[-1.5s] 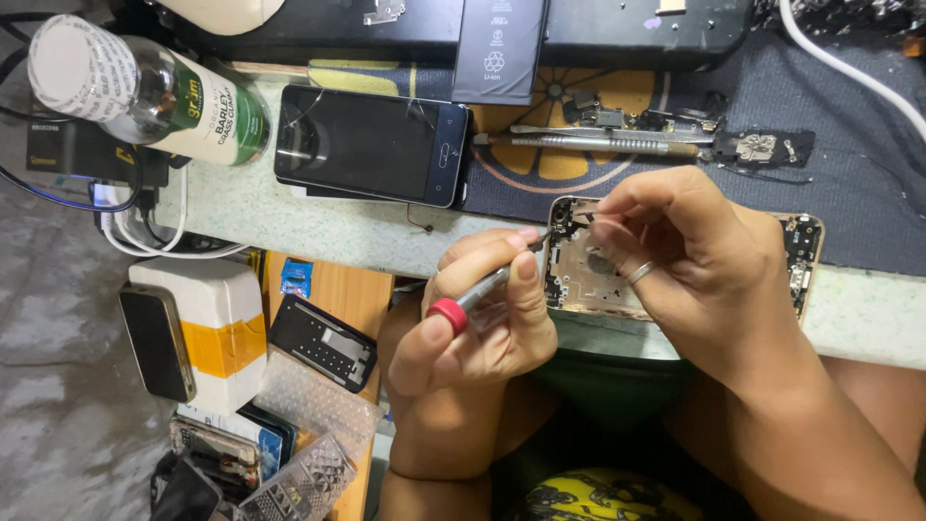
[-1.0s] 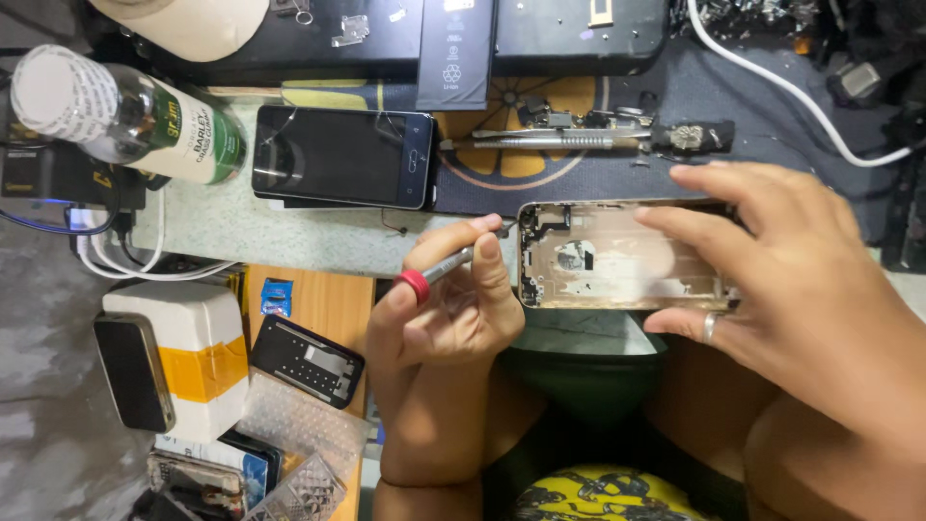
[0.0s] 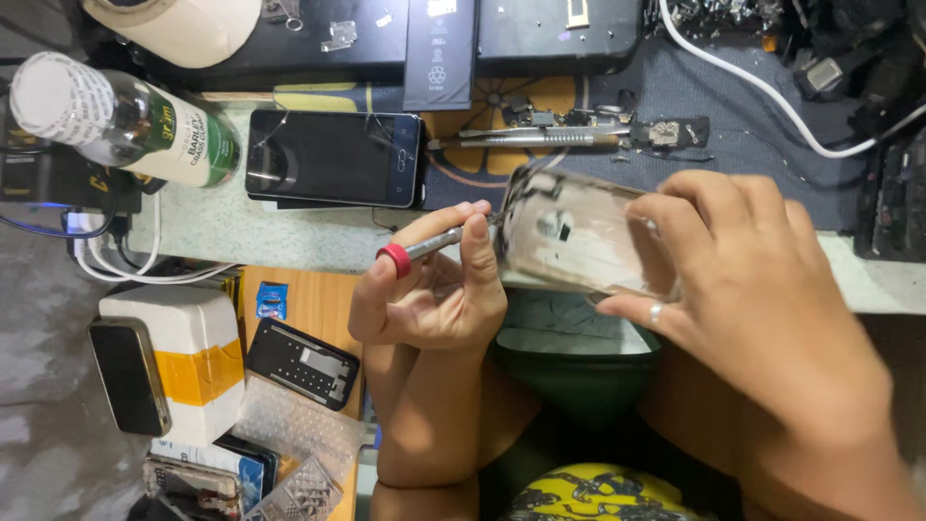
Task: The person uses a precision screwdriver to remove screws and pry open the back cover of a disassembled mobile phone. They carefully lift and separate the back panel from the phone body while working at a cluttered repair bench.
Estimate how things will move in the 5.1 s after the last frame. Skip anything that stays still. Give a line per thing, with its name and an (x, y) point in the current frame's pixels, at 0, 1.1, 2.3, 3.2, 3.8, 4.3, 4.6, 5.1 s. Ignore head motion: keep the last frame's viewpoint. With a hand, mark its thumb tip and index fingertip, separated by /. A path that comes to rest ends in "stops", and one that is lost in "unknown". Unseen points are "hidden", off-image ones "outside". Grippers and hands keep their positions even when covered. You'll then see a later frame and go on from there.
precision screwdriver with red cap: (433, 243) (438, 253) (486, 230) (505, 240) (490, 241) (485, 246) (481, 257) (491, 255)
gold phone back housing: (608, 239) (585, 241) (564, 298) (568, 299) (570, 298) stops
left hand: (478, 220)/(387, 252) (488, 228)/(391, 265) (526, 232)/(439, 235) (537, 233)/(464, 249) (524, 230)/(452, 254) (524, 231)/(450, 259) (520, 236)/(443, 274) (534, 235)/(456, 269)
right hand: (614, 307)/(644, 212) (564, 186)/(579, 182) (569, 266)/(577, 191) (573, 248)/(580, 188) (578, 224)/(578, 188) (585, 216)/(588, 202) (597, 209)/(599, 199) (596, 205)/(596, 194)

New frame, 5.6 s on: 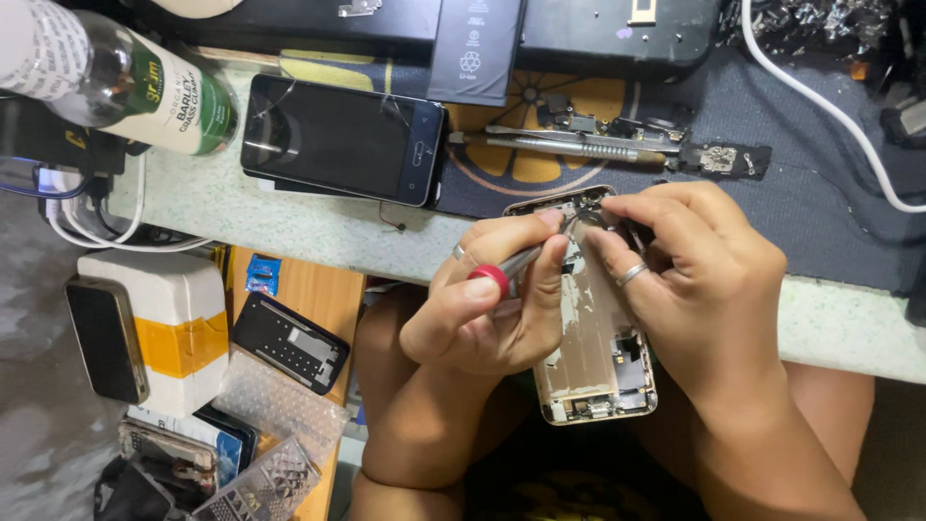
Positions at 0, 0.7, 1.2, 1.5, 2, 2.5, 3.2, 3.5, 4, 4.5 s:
gold phone back housing: (587, 307) (559, 315) (559, 316) (559, 315) (560, 314) (551, 317) (584, 326) stops
small black phone component: hidden hidden (568, 203) (567, 203) (570, 201) (605, 179) (813, 139) (753, 108) (688, 80) (701, 90)
right hand: (598, 231)/(616, 203) (589, 211)/(595, 202) (591, 208)/(599, 197) (592, 208)/(599, 197) (589, 198)/(599, 197) (633, 182)/(637, 179) (814, 124)/(851, 113) (785, 96)/(816, 64) (722, 88)/(753, 35) (732, 87)/(726, 57)

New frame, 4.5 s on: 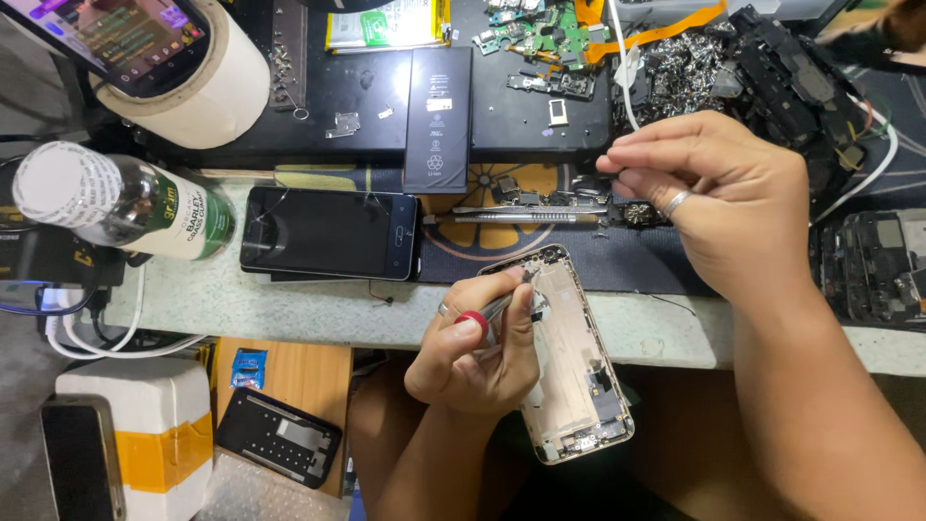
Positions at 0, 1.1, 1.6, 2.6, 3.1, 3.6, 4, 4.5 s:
precision screwdriver with red cap: (493, 308) (495, 306) (492, 307) (473, 305) (481, 312) (497, 306) (501, 306) (486, 307)
gold phone back housing: (563, 355) (547, 352) (551, 348) (592, 360) (593, 360) (574, 358) stops
small black phone component: (608, 177) (543, 186) (550, 195) stops
left hand: (529, 287)/(470, 317) (531, 284)/(470, 310) (529, 286)/(466, 312) (501, 302)/(436, 301) (509, 305)/(441, 314) (520, 307)/(467, 298) (526, 309)/(478, 296) (514, 301)/(446, 301)
right hand: (628, 173)/(619, 155) (565, 191)/(564, 177) (614, 158)/(617, 152) (601, 424)/(596, 373) (605, 424)/(598, 372) (598, 414)/(573, 381) (597, 417)/(572, 383) (592, 434)/(572, 381)

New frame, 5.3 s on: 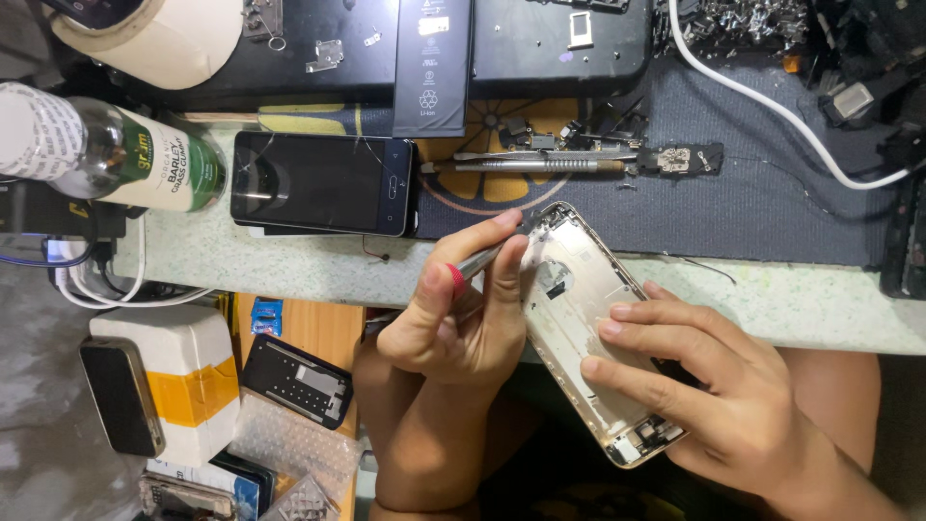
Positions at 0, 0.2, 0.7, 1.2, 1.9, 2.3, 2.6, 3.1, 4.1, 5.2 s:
precision screwdriver with red cap: (482, 260) (451, 275) (481, 356) (510, 322) (554, 327) (555, 325) (562, 319) (597, 321) (602, 315) (610, 330)
gold phone back housing: (600, 336) (621, 333) (641, 299) (645, 296) (643, 293) (644, 293) (645, 293) (637, 289) (622, 286) (625, 288)
left hand: (511, 253)/(418, 253) (493, 265)/(387, 271) (518, 316)/(483, 316) (525, 308)/(472, 343) (571, 328)/(548, 352) (576, 322)/(552, 339) (575, 324)/(549, 339) (612, 335)/(578, 366) (603, 317)/(618, 350) (611, 328)/(645, 369)
right hand: (620, 413)/(592, 358) (632, 390)/(622, 353) (707, 344)/(675, 308) (718, 333)/(691, 299) (711, 324)/(710, 294) (706, 321)/(709, 291) (701, 322)/(713, 295) (695, 314)/(706, 292) (673, 316)/(672, 271) (674, 317)/(676, 274)

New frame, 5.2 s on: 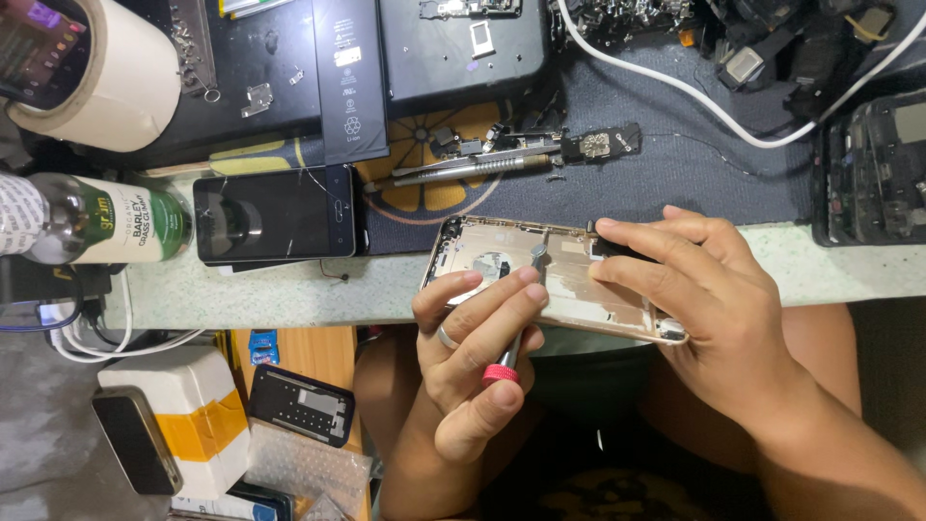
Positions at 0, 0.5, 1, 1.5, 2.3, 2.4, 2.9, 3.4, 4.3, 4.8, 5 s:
precision screwdriver with red cap: (518, 324) (517, 320) (519, 316) (532, 313) (536, 312) (537, 307) (530, 308) (526, 305) (522, 299) (511, 290) (488, 295)
left hand: (536, 321)/(529, 358) (533, 320)/(518, 364) (547, 319)/(518, 354) (545, 347)/(540, 375) (551, 359)/(529, 374) (545, 356)/(537, 378) (552, 325)/(513, 379) (545, 311)/(511, 389) (547, 294)/(505, 371) (536, 290)/(475, 338) (504, 294)/(433, 347)
right hand: (612, 300)/(599, 259) (614, 298)/(599, 259) (610, 299)/(600, 257) (637, 298)/(604, 257) (623, 294)/(606, 253) (626, 288)/(604, 252) stops

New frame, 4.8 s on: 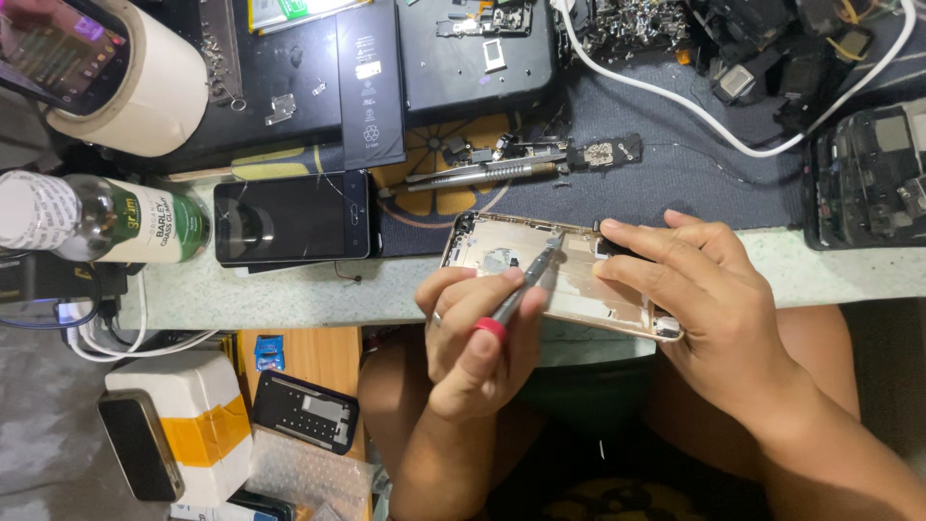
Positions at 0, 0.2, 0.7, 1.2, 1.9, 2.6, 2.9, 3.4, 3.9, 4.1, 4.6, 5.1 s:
precision screwdriver with red cap: (518, 291) (496, 295) (491, 299) (503, 306) (489, 306) (485, 303) (483, 305) (509, 307) (517, 314) (540, 302) (546, 292) (549, 294)
gold phone back housing: (564, 275) (562, 276) (564, 252) (564, 252) (564, 252) (564, 252) (564, 252) (562, 259) (554, 260) stops
left hand: (540, 294)/(486, 331) (511, 297)/(446, 340) (503, 306)/(443, 345) (507, 321)/(440, 358) (496, 322)/(430, 350) (495, 319)/(431, 349) (489, 314)/(427, 346) (524, 309)/(476, 346) (532, 338)/(498, 370) (559, 311)/(523, 353) (567, 300)/(533, 345) (568, 304)/(535, 350)
right hand: (613, 296)/(603, 259) (618, 295)/(602, 258) (627, 349)/(607, 243) (591, 240)/(568, 209) (572, 249)/(563, 230) (628, 140)/(628, 139) (618, 349)/(614, 248) (605, 326)/(601, 239) (646, 281)/(609, 219) stops

